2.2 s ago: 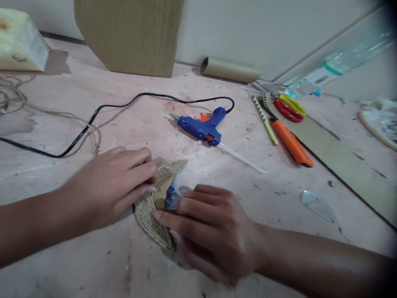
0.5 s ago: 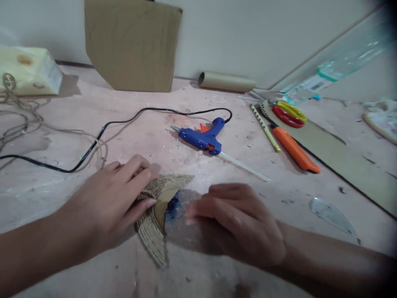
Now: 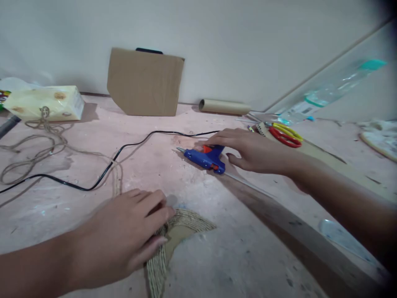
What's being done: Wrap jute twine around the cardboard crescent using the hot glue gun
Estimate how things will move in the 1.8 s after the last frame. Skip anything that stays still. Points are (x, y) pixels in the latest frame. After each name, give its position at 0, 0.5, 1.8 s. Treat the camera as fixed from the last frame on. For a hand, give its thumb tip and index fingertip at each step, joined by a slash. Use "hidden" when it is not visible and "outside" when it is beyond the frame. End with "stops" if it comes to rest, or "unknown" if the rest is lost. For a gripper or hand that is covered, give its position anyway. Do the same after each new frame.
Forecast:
blue hot glue gun: (207, 159) (221, 152) (259, 231)
right hand: (222, 153)/(200, 147) (213, 156)/(214, 156) (231, 208)/(226, 206)

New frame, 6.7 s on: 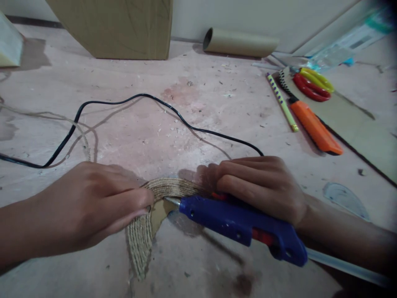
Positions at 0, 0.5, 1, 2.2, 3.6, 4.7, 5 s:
blue hot glue gun: (239, 223) (245, 223) (250, 224) (197, 101) stops
twine-covered cardboard crescent: hidden hidden hidden (164, 207) (157, 218) stops
jute twine strand: hidden hidden hidden (36, 121) (49, 133) (55, 134) (57, 133)
right hand: (213, 190)/(223, 199) (218, 188)/(225, 196) (220, 189)/(234, 200) (225, 87)/(195, 86) (167, 231)/(167, 212) (167, 229)/(163, 214) (168, 229)/(160, 214)

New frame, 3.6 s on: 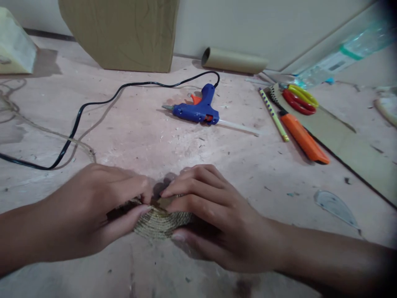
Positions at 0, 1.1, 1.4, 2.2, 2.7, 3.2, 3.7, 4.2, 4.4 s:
left hand: (147, 196)/(138, 214) (145, 196)/(137, 215) (144, 197)/(137, 215) (143, 194)/(132, 214) (143, 197)/(133, 215) (143, 198)/(133, 216) (143, 196)/(131, 215) (141, 194)/(131, 214) (138, 194)/(125, 214)
right hand: (169, 235)/(169, 216) (170, 233)/(165, 218) (170, 233)/(163, 218) (169, 231)/(159, 216) (169, 230)/(157, 214) (170, 230)/(156, 213) (171, 229)/(153, 213) (171, 230)/(151, 211) (171, 231)/(150, 211)

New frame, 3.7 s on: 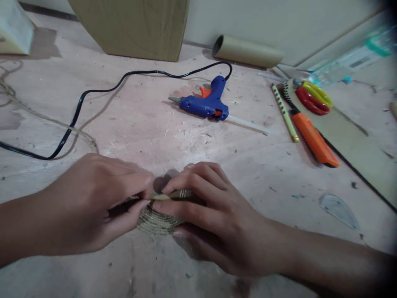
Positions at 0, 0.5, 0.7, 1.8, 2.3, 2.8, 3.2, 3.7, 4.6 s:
left hand: (146, 192)/(133, 210) (144, 189)/(133, 209) (140, 189)/(127, 209) (138, 192)/(130, 209) (136, 191)/(127, 207) (136, 191)/(130, 206) (138, 192)/(128, 206) (138, 192)/(128, 206) (142, 189)/(130, 208)
right hand: (173, 226)/(156, 209) (174, 227)/(154, 207) (173, 227)/(153, 207) (173, 229)/(156, 212) (171, 229)/(160, 210) (171, 230)/(167, 215) (171, 230)/(164, 214) (171, 231)/(168, 216) (174, 228)/(151, 208)

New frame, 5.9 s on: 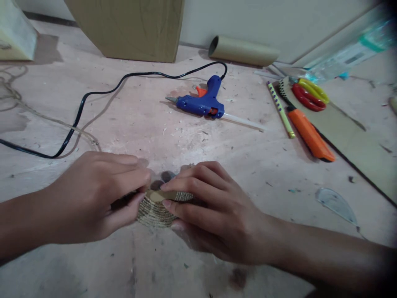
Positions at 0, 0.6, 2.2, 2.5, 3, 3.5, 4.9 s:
blue hot glue gun: (203, 105) (203, 105) (206, 106) (229, 119) (249, 188) (229, 209) (221, 212)
twine-covered cardboard crescent: (159, 212) (166, 211) (156, 215) (154, 222) stops
left hand: (143, 187)/(132, 200) (150, 196)/(148, 201) (159, 212)/(167, 200) (155, 209)/(166, 197) (155, 197)/(153, 192) (154, 199)/(148, 199) (157, 197)/(131, 209)
right hand: (171, 221)/(168, 212) (170, 228)/(172, 207) (212, 106)/(194, 102) (226, 139)/(205, 113) (246, 202)/(214, 178) (216, 191)/(209, 193) (206, 186)/(209, 196)

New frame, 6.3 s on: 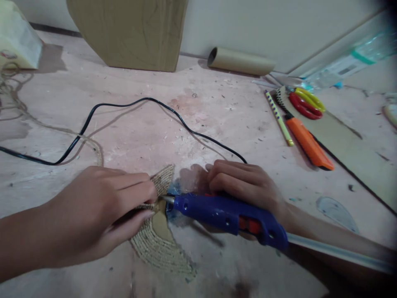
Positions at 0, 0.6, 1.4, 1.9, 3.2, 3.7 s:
blue hot glue gun: (228, 215) (231, 211) (235, 206) (237, 204) (217, 134) (217, 134)
twine-covered cardboard crescent: (154, 230) (154, 229) (154, 227) (154, 226) (177, 212) (175, 212)
jute twine strand: (73, 133) (73, 133) (76, 133) (77, 133) (70, 137) (61, 136)
left hand: (147, 203)/(140, 214) (150, 202)/(141, 212) (150, 202)/(141, 214) (149, 201)/(140, 214) (149, 206)/(143, 211) (152, 211)/(147, 207)
right hand: (214, 208)/(213, 202) (220, 203)/(218, 198) (226, 213)/(223, 197) (240, 223)/(223, 195) (240, 135)/(229, 133) (164, 158)/(140, 146)

